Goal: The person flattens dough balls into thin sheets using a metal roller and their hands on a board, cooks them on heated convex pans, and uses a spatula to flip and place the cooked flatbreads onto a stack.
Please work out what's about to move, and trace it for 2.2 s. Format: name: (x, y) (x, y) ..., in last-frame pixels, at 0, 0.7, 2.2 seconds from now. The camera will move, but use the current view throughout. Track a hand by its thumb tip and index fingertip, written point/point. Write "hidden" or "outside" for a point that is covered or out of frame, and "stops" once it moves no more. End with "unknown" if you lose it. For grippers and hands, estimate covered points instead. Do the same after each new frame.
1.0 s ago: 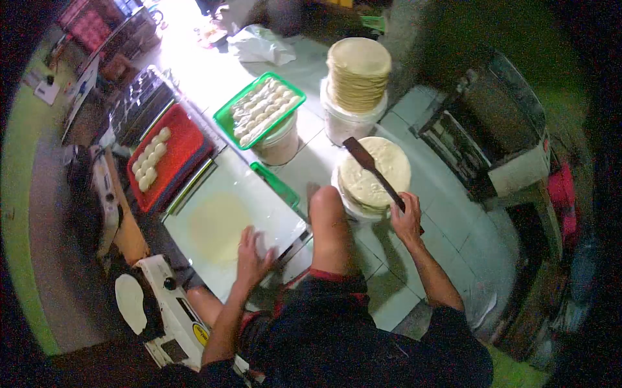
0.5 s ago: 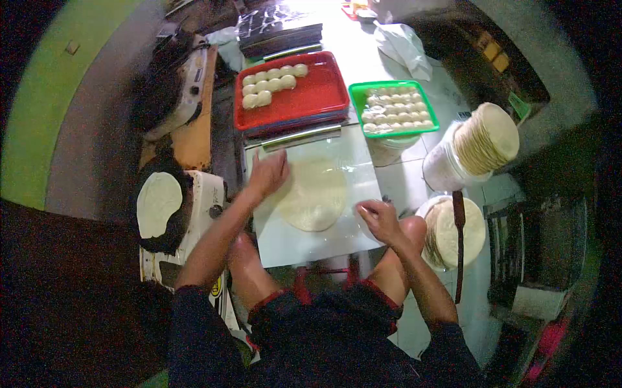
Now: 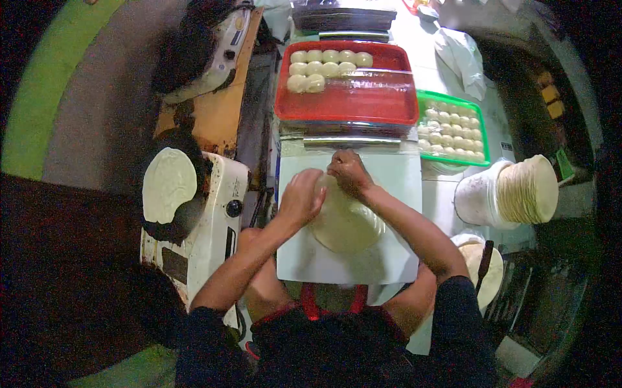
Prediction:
thin round raw dough sheet: (346, 215) (351, 223) (161, 300)
left hand: (324, 188)/(321, 170) (331, 200)/(332, 208) (159, 306)/(146, 299)
right hand: (334, 171)/(331, 169) (360, 209)/(342, 189) (156, 313)/(148, 298)

